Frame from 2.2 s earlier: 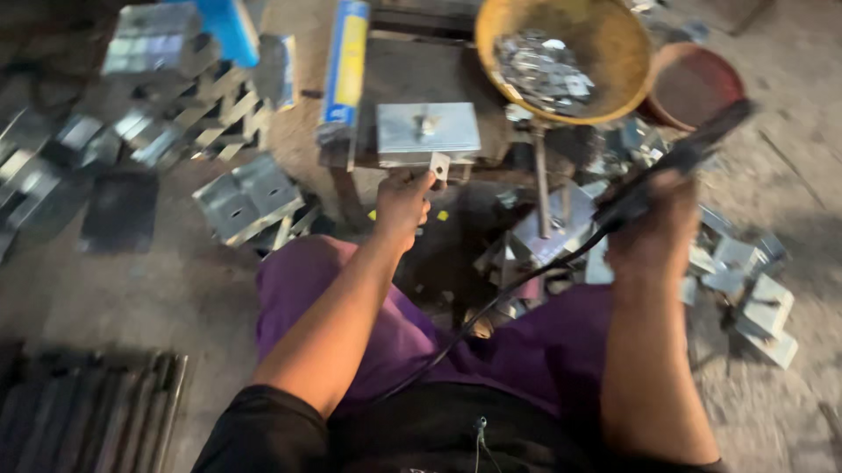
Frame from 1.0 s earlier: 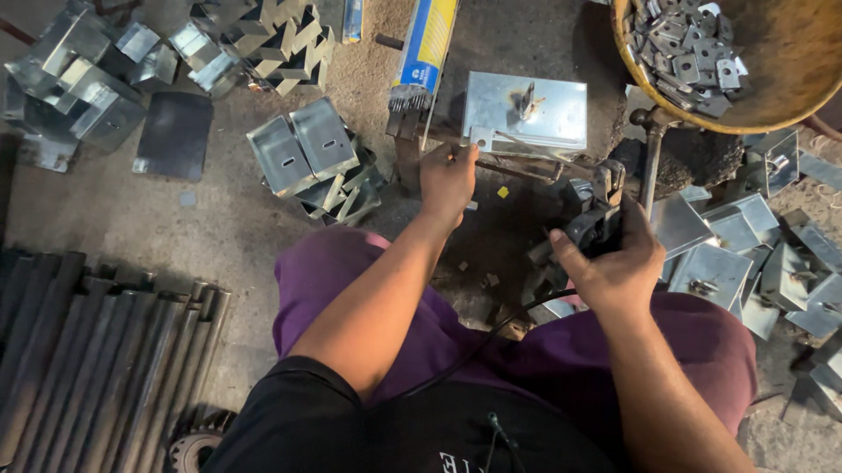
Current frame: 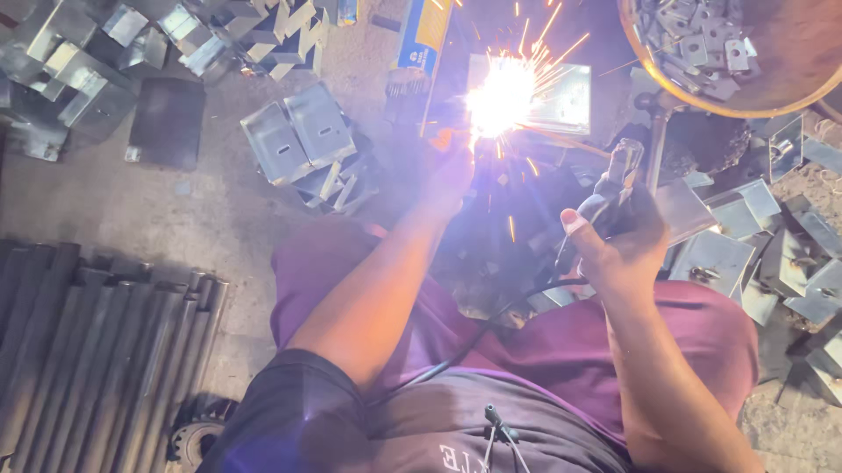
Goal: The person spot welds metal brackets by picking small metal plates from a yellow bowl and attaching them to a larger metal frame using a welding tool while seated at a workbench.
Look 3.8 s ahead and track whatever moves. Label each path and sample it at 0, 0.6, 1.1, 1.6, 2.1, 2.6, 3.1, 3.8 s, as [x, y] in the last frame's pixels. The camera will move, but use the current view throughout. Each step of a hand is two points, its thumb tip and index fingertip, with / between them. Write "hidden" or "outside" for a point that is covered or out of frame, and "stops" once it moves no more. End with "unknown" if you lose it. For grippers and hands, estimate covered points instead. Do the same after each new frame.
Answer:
welding electrode holder: [608, 191] [612, 191] [614, 189] [620, 187] [632, 178] [447, 232] [442, 225] [427, 223]
left hand: [471, 133]/[477, 138] [475, 131]/[476, 142] [475, 133]/[477, 148] [477, 133]/[477, 149] [480, 139]/[474, 153] [490, 236]/[503, 211] [508, 207]/[497, 193] [478, 221]/[469, 215]
right hand: [570, 213]/[599, 185] [576, 210]/[602, 183] [577, 206]/[607, 175] [583, 205]/[611, 172] [602, 198]/[621, 181] [436, 263]/[460, 201] [434, 247]/[453, 195] [426, 249]/[439, 197]

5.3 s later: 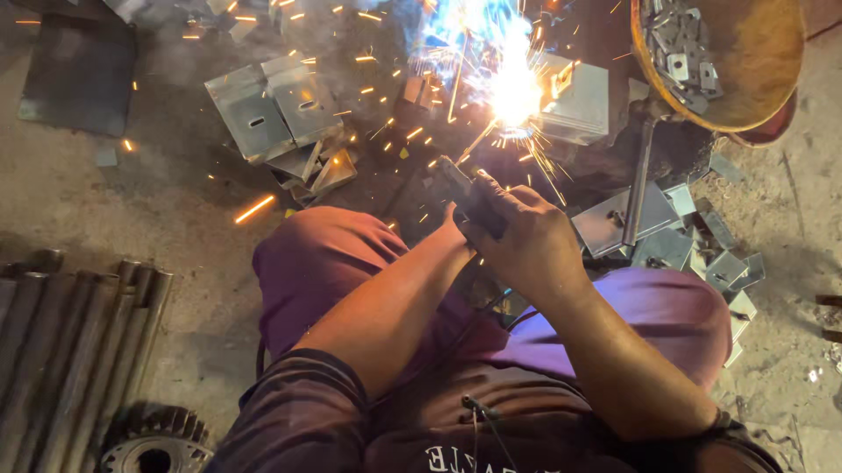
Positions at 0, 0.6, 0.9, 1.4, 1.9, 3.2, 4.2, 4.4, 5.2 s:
welding electrode holder: [471, 200] [662, 149] [718, 179] [713, 166] [707, 174] [672, 130] [663, 171] [610, 183] [579, 184]
galvanized metal box: [555, 99] [555, 99] [555, 99] [548, 78] [529, 85] [535, 80] stops
small metal plate with hole: [531, 111] [531, 111] [531, 111] [571, 89] [602, 73] hidden [582, 45] stops
small metal plate with hole: hidden hidden hidden hidden hidden [567, 121] [507, 109] [502, 115] [504, 116]
left hand: [515, 191]/[508, 170] [471, 242]/[474, 236] [520, 229]/[506, 223] [540, 65]/[526, 42] [515, 41]/[522, 58] [485, 135]/[484, 104] [450, 113]/[452, 121] [456, 119]/[453, 132] [465, 120]/[459, 137]
right hand: [459, 217]/[478, 173] [634, 167]/[653, 139] [778, 166]/[738, 148] [764, 154]/[729, 149] [743, 160]/[712, 159] [652, 135]/[674, 112] [622, 181]/[664, 147] [574, 195]/[614, 161] [548, 197]/[580, 171]

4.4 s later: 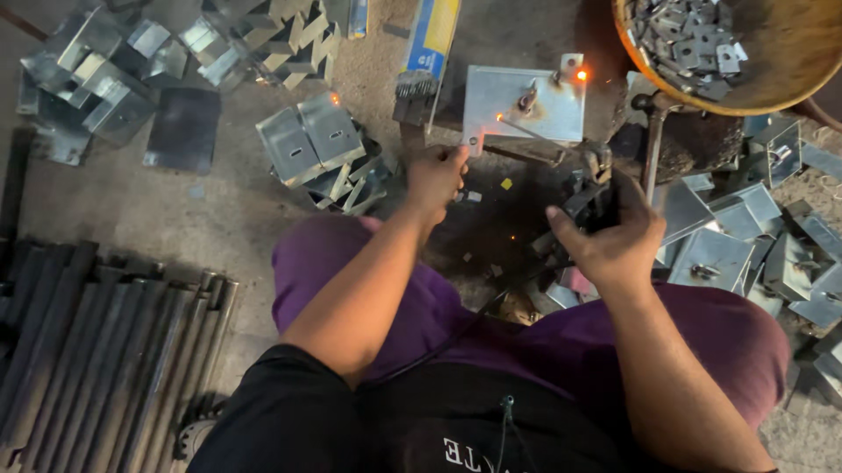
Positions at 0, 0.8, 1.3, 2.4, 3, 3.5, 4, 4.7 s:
welding electrode holder: [591, 194] [569, 198] [567, 195] [585, 189] [575, 203] [605, 178] [573, 197] [473, 220]
small metal plate with hole: [472, 142] [468, 143] hidden hidden hidden [467, 146] [474, 144] [491, 137]
left hand: [465, 149]/[466, 161] [471, 149]/[469, 165] [467, 147]/[467, 161] [473, 147]/[475, 162] [471, 145]/[472, 165] [469, 146]/[478, 167] [488, 151]/[501, 166] [513, 258]/[504, 246]
right hand: [554, 209]/[595, 172] [537, 213]/[569, 185] [535, 209]/[562, 189] [563, 197]/[574, 183] [555, 198]/[571, 184] [569, 184]/[591, 161] [544, 203]/[578, 161] [470, 238]/[478, 205]

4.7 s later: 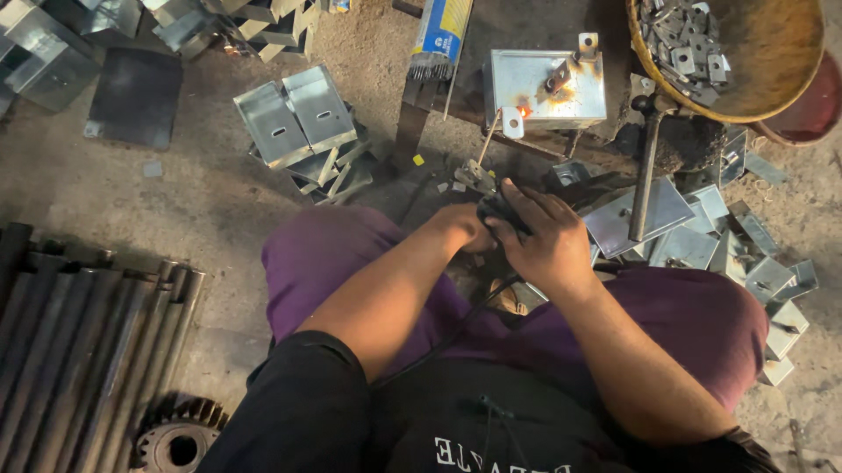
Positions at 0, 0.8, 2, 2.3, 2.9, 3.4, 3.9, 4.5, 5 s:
welding electrode holder: [495, 201] [488, 195] [494, 190] [510, 180] [778, 260] [685, 350] [677, 361] [663, 386] [685, 365]
galvanized metal box: [547, 88] [547, 88] [547, 88] [547, 88] [579, 82] [600, 66] [757, 274] outside hidden
small metal plate with hole: [588, 43] [588, 43] hidden hidden [608, 40] hidden hidden hidden hidden
left hand: [503, 242]/[493, 229] [512, 234]/[504, 221] [507, 233]/[500, 219] [500, 237]/[495, 222] [542, 132]/[550, 133] [533, 59]/[525, 77] [607, 235]/[590, 234] outside [594, 147]/[591, 136]
right hand: [490, 219]/[502, 186] [486, 208]/[485, 186] [497, 196]/[491, 184] [506, 193]/[513, 160] [827, 261]/[792, 246] [692, 345]/[674, 325] [685, 352]/[664, 338] [681, 358]/[664, 351] [690, 352]/[688, 353]

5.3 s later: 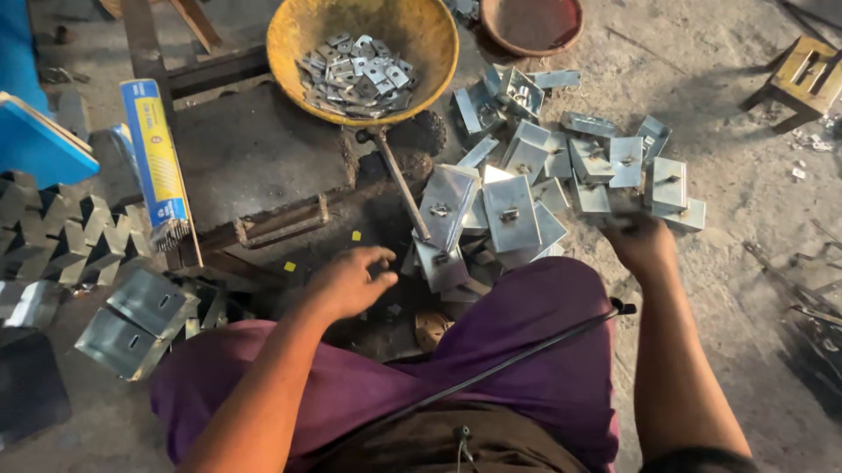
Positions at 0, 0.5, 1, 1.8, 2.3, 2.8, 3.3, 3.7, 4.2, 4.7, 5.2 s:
galvanized metal box: [446, 206] [451, 210] [478, 216] [316, 199] stops
left hand: [393, 277]/[389, 254] [401, 297]/[398, 272] [395, 295]/[391, 268] [394, 317]/[387, 297] [383, 314]/[375, 293] [396, 302]/[385, 294] [401, 309]/[398, 281] stops
right hand: [603, 228]/[622, 217] [456, 225]/[453, 205] [484, 216]/[488, 198] [326, 184]/[325, 166] [307, 190]/[307, 174] [300, 193]/[300, 173] [389, 74]/[389, 59] [386, 80]/[378, 60] [397, 49]/[388, 44] [385, 55]/[398, 41] [390, 49]/[389, 29]

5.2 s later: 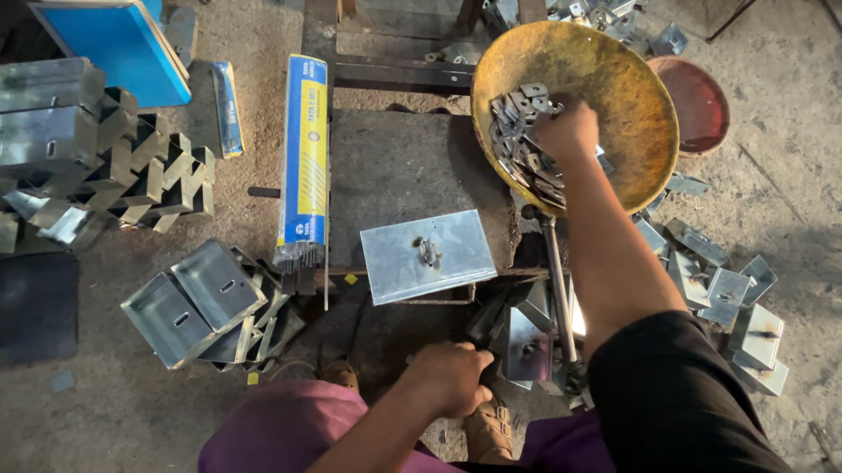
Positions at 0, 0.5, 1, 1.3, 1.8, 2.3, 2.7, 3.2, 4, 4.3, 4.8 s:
welding electrode holder: hidden hidden hidden hidden [651, 450] outside [525, 301] [465, 333] [436, 332] stops
galvanized metal box: [428, 256] [423, 264] [388, 228] stops
small metal plate with hole: hidden hidden [473, 327] [488, 333] [495, 350] [438, 307] [355, 268] [350, 268] [343, 270] hidden hidden
left hand: [488, 398]/[487, 362] [441, 298]/[467, 293] [456, 326]/[458, 323] [478, 332]/[475, 331] [488, 344]/[484, 344] [428, 311]/[425, 322] [352, 278]/[360, 290] [345, 278]/[350, 286] [342, 281]/[345, 291] [342, 280]/[347, 279] [342, 277]/[344, 275]
right hand: [546, 116]/[552, 96] [467, 314]/[470, 279] [526, 324]/[544, 273] [668, 378]/[695, 351] [659, 419]/[639, 421] [783, 344]/[796, 321] [520, 334]/[523, 293] [424, 366]/[462, 307] [409, 358]/[429, 317] [410, 352]/[426, 320] [411, 354]/[425, 325]

